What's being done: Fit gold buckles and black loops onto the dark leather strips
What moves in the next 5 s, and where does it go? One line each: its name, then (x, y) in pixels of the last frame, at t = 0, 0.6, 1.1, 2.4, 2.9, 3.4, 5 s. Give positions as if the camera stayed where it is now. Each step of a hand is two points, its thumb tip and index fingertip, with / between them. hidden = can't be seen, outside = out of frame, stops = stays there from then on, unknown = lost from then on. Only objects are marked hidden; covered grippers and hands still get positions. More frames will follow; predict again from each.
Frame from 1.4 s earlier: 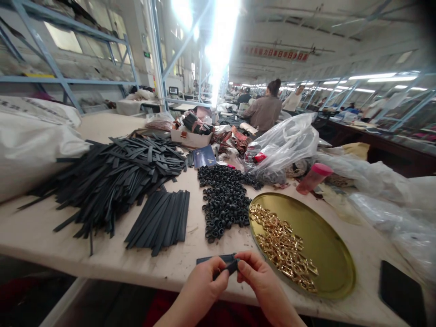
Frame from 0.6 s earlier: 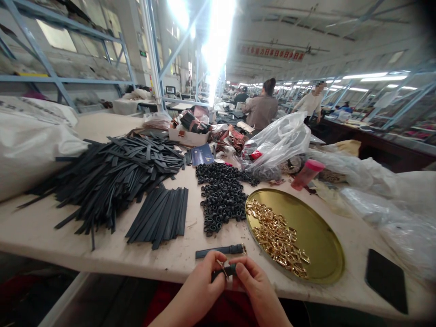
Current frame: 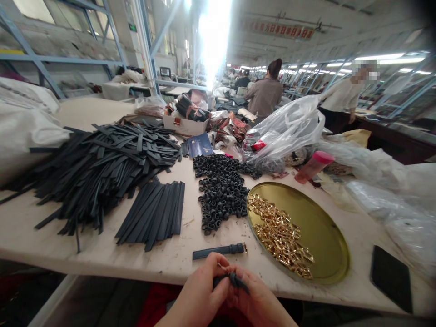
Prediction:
dark leather strap with gold buckle: (226, 281) (227, 286) (232, 305) (229, 298) (212, 245) (209, 239) (209, 239)
dark leather strip: hidden hidden hidden hidden hidden (162, 210) (222, 265)
left hand: (225, 279)/(228, 271) (234, 303)/(238, 290) (238, 322)/(235, 293) (223, 309)/outside (196, 230)/(196, 229) (163, 217)/(162, 218) (229, 258)/(234, 262)
right hand: (234, 269)/(223, 273) (238, 274)/(242, 277) (239, 300)/(240, 299) (239, 304)/(229, 297) (230, 240)/(227, 243) (232, 241)/(231, 233) (237, 237)/(233, 233)

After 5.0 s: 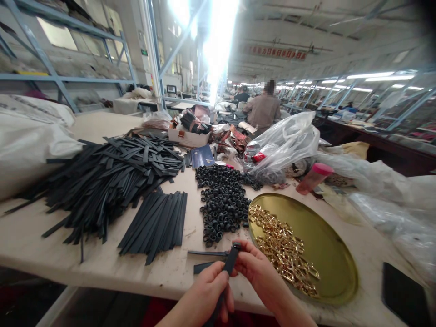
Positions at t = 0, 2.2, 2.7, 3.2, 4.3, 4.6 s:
dark leather strip: (225, 277) hidden hidden hidden (245, 298) (245, 301)
gold buckle: hidden hidden hidden (266, 294) (242, 294) (237, 301)
right hand: (239, 248)/(235, 244) (278, 231)/(280, 236) unknown

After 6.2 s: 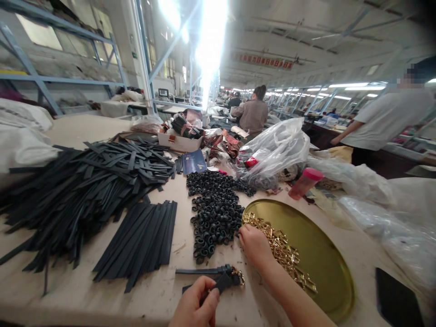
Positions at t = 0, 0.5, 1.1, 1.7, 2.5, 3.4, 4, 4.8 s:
dark leather strip: (217, 285) (216, 293) (219, 319) (216, 320) outside outside (203, 270) (200, 265)
gold buckle: hidden hidden (218, 321) (217, 312) outside hidden hidden (234, 271)
left hand: (220, 287)/(216, 296) (216, 302)/(215, 312) outside/(226, 317) (222, 320)/(214, 314) outside outside (186, 254)/(187, 249) (156, 254)/(158, 254)
right hand: (242, 235)/(239, 239) (228, 288)/(224, 295) (230, 326)/(233, 326) (230, 317)/(230, 320) outside/(234, 326) outside (220, 272)/(220, 265) (238, 266)/(234, 257)

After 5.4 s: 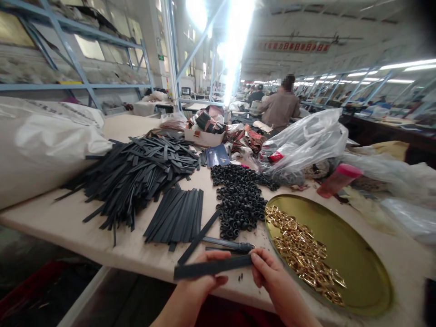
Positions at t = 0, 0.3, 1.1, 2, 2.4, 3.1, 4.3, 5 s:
dark leather strip: (213, 267) (239, 271) (238, 273) (256, 293) (253, 264) (257, 266) (255, 278) (254, 286)
gold buckle: hidden hidden hidden hidden hidden (271, 260) (250, 277) (249, 281)
left hand: (220, 270)/(221, 256) (243, 277)/(249, 277) (242, 263)/(248, 279) (259, 305)/(261, 303) (256, 269)/(255, 274) (256, 267)/(257, 276) (258, 281)/(253, 292) (259, 292)/(247, 296)
right hand: (249, 255)/(248, 262) (249, 244)/(246, 250) (265, 249)/(260, 244) (261, 292)/(258, 285) (276, 245)/(273, 245) (270, 256)/(272, 263) (265, 275)/(261, 282) (256, 283)/(260, 288)

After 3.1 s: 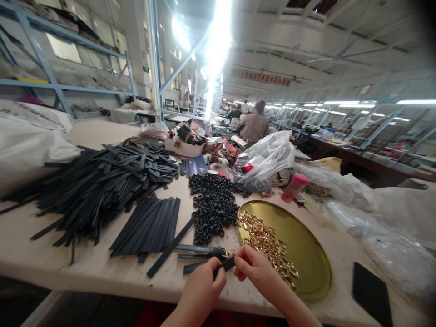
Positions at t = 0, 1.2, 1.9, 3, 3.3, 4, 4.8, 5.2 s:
dark leather strip: (223, 266) (220, 278) (219, 285) (215, 265) (219, 279) (216, 285) (218, 294) (221, 308)
gold buckle: (236, 259) (216, 277) (215, 282) hidden hidden (216, 277) (229, 283) (240, 300)
small black loop: hidden hidden hidden (224, 260) (226, 276) hidden hidden hidden
left hand: (222, 268)/(223, 276) (222, 279)/(218, 292) (223, 290)/(213, 296) (216, 265)/(216, 276) (220, 280)/(220, 293) (218, 284)/(216, 273) (221, 296)/(219, 294) (227, 314)/(227, 307)
right hand: (234, 255)/(236, 262) (228, 272)/(225, 280) (220, 282)/(224, 287) (226, 258)/(225, 257) (229, 269)/(227, 270) (231, 269)/(224, 279) (226, 285)/(227, 296) (227, 297)/(226, 299)

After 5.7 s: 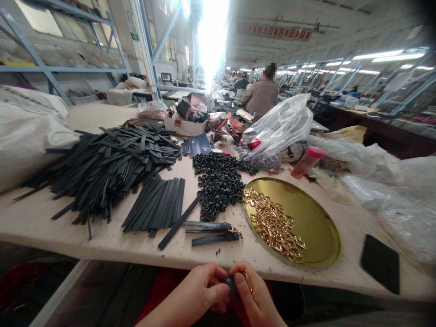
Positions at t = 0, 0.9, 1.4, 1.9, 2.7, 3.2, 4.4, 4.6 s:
dark leather strap with gold buckle: (213, 239) (149, 239) (109, 239) hidden hidden hidden hidden hidden
dark leather strap with gold buckle: (208, 232) (147, 233) (108, 234) hidden hidden hidden hidden hidden
dark leather strip: (206, 224) (152, 225) (117, 225) hidden hidden hidden hidden hidden
dark leather strip: (230, 284) (220, 228) (112, 232) hidden hidden hidden hidden hidden
dark leather strip: (179, 222) (179, 222) (179, 222) (179, 222) (201, 225) (212, 250) (200, 231) (199, 232)
gold buckle: (233, 229) (172, 226) (133, 224) hidden hidden hidden hidden hidden
gold buckle: (248, 281) (170, 242) (136, 226) hidden hidden hidden hidden hidden
small black loop: hidden hidden (227, 222) (227, 222) (227, 222) (227, 222) (233, 244) (242, 240)
left hand: (227, 292)/(232, 288) (214, 226)/(215, 228) (97, 255)/(103, 243) (65, 258)/(67, 250) (200, 218)/(198, 221) (219, 242)/(223, 243) (201, 222)/(203, 219) (208, 230)/(209, 228)
right hand: (237, 275)/(230, 281) (229, 233)/(228, 223) unknown

